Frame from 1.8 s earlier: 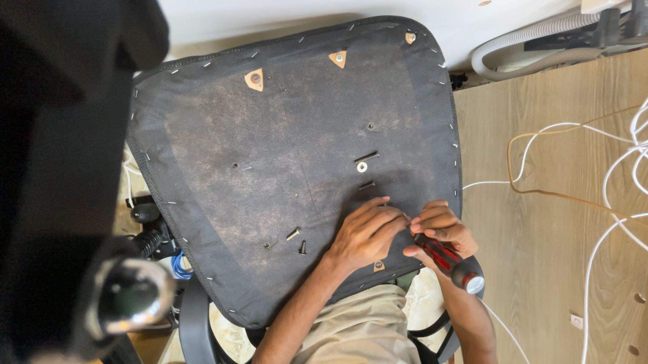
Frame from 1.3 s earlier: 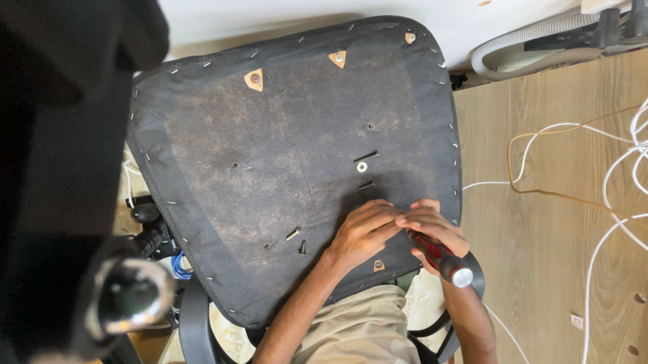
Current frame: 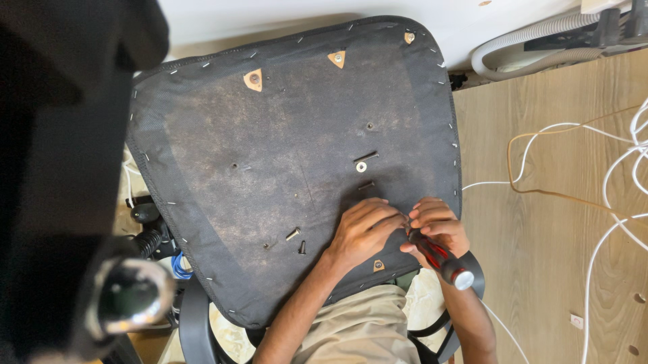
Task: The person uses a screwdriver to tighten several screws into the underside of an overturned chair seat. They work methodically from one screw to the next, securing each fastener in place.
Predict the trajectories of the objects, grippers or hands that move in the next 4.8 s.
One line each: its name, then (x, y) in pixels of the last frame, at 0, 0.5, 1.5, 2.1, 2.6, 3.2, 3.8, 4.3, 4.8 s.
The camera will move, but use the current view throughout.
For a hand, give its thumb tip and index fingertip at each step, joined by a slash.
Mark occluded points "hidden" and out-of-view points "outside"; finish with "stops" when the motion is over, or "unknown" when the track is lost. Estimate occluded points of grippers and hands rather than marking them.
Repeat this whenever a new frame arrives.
right hand: (400, 248)/(426, 229) (404, 246)/(425, 227) (401, 246)/(428, 227) (408, 247)/(415, 229) (403, 251)/(421, 226) (405, 248)/(419, 226) (407, 265)/(410, 234) (403, 250)/(431, 235) (408, 255)/(415, 234)

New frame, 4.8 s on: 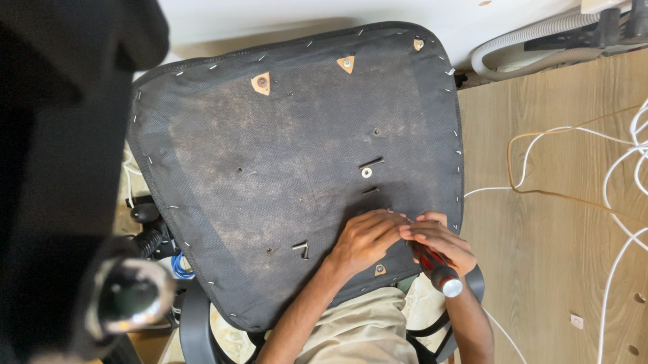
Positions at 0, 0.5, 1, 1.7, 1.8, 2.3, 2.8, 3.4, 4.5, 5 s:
red and black screwdriver: (432, 263) (442, 262) (444, 256) (440, 263) (445, 262) (452, 261) (445, 259) (440, 261) (445, 263) (438, 259)
right hand: (409, 256)/(417, 234) (406, 259)/(428, 233) (410, 248)/(430, 231) (409, 252)/(414, 236) (407, 250)/(418, 234) (405, 254)/(427, 234) (408, 248)/(426, 232) (415, 245)/(418, 231) (399, 250)/(428, 237) (411, 252)/(421, 231)

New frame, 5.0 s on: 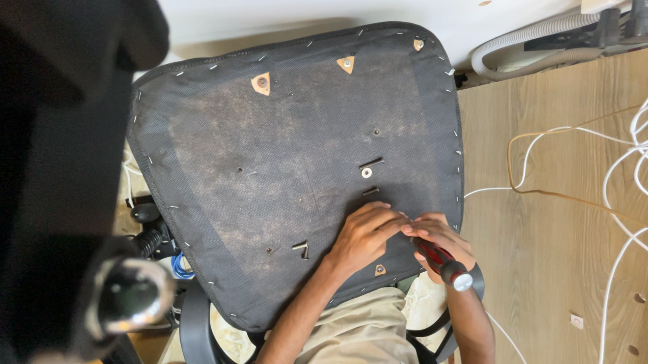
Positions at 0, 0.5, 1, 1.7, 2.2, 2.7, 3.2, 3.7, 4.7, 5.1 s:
right hand: (412, 253)/(422, 231) (403, 256)/(426, 233) (407, 255)/(430, 237) (408, 245)/(420, 226) (395, 254)/(423, 237) (411, 260)/(416, 238) (401, 255)/(430, 236) (417, 257)/(421, 234) (407, 257)/(413, 237) (396, 253)/(423, 239)

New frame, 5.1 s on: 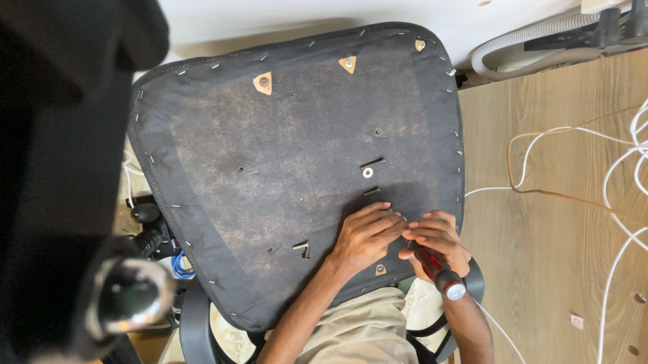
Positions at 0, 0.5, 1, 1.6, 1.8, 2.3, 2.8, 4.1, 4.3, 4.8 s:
red and black screwdriver: (432, 265) (442, 262) (438, 261) (461, 261) (476, 256) (433, 234) (405, 244) (389, 277) (371, 292) (355, 311)
black chair seat: (304, 172) (304, 172) (304, 172) (304, 172) (304, 172) (312, 176) (316, 179) (327, 193) stops
silver screw: (301, 246) (301, 246) (301, 246) (301, 246) (301, 246) hidden hidden (282, 256) stops
left hand: (391, 232)/(404, 224) (395, 227)/(405, 223) (396, 226)/(405, 222) (406, 232)/(411, 217) (381, 248)/(390, 234) (299, 261)/(308, 250) (298, 256)/(312, 240) (284, 262)/(285, 251) stops
right hand: (396, 252)/(422, 239) (412, 243)/(413, 236) (403, 250)/(417, 235) (425, 252)/(444, 233) (438, 257)/(455, 237) (409, 249)/(412, 226) (382, 254)/(386, 235) (360, 280)/(369, 260) (340, 291)/(351, 272) (320, 300)/(334, 284)

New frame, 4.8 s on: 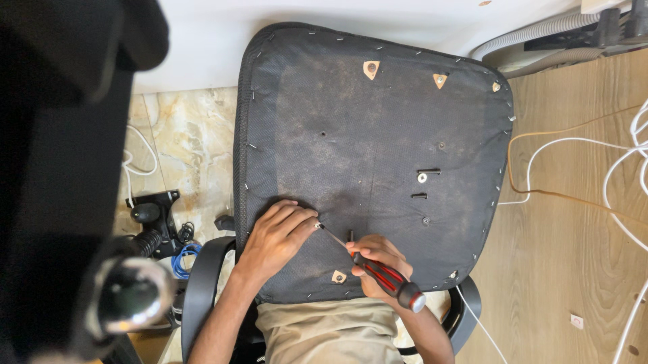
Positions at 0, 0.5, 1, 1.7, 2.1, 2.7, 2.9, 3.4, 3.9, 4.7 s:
red and black screwdriver: (386, 277) (381, 283) (374, 291) (390, 269) (357, 274) (363, 264) (354, 272) (354, 268) (336, 278) (349, 279)
left hand: (312, 230)/(314, 220) (313, 230)/(313, 220) (314, 228)/(315, 219) (314, 228)/(315, 217) (315, 227)/(316, 215) (314, 232)/(323, 225) (315, 230)/(320, 224) (324, 236)/(322, 224) (316, 232)/(321, 224) (317, 234)/(321, 226)
right hand: (350, 267)/(366, 252) (346, 273)/(364, 254) (343, 272)/(359, 260) (350, 263)/(371, 244) (329, 264)/(340, 244) (331, 268)/(339, 229) (324, 276)/(337, 230) (331, 259)/(345, 235) (335, 249)/(328, 238) (321, 264)/(333, 243)

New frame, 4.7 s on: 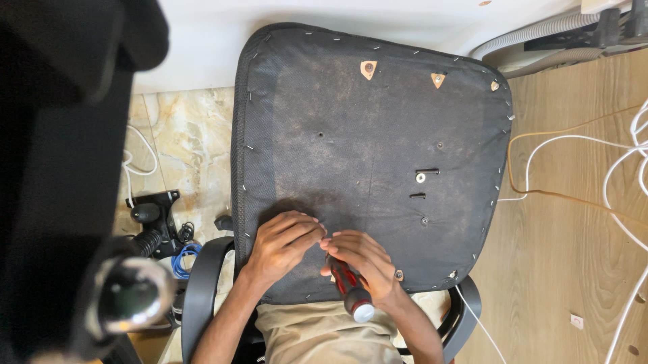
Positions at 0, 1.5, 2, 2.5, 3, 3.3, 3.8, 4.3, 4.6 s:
red and black screwdriver: (348, 284) (344, 274) (341, 266) (336, 278) (345, 276) (337, 283) (348, 279) (336, 271) (341, 274)
left hand: (316, 239)/(320, 230) (315, 235)/(321, 232) (309, 230)/(318, 228) (315, 234)/(313, 234) (310, 233)/(319, 230) (314, 235)/(317, 231) (312, 236)/(320, 226) (302, 230)/(317, 220) (315, 233)/(319, 226)
right hand: (321, 269)/(333, 248) (318, 256)/(330, 239) (327, 245)/(326, 233) (323, 244)/(330, 240) (323, 249)/(323, 242) (317, 248)/(326, 241) (322, 246)/(323, 239) (330, 241)/(323, 236) (321, 241)/(325, 238)

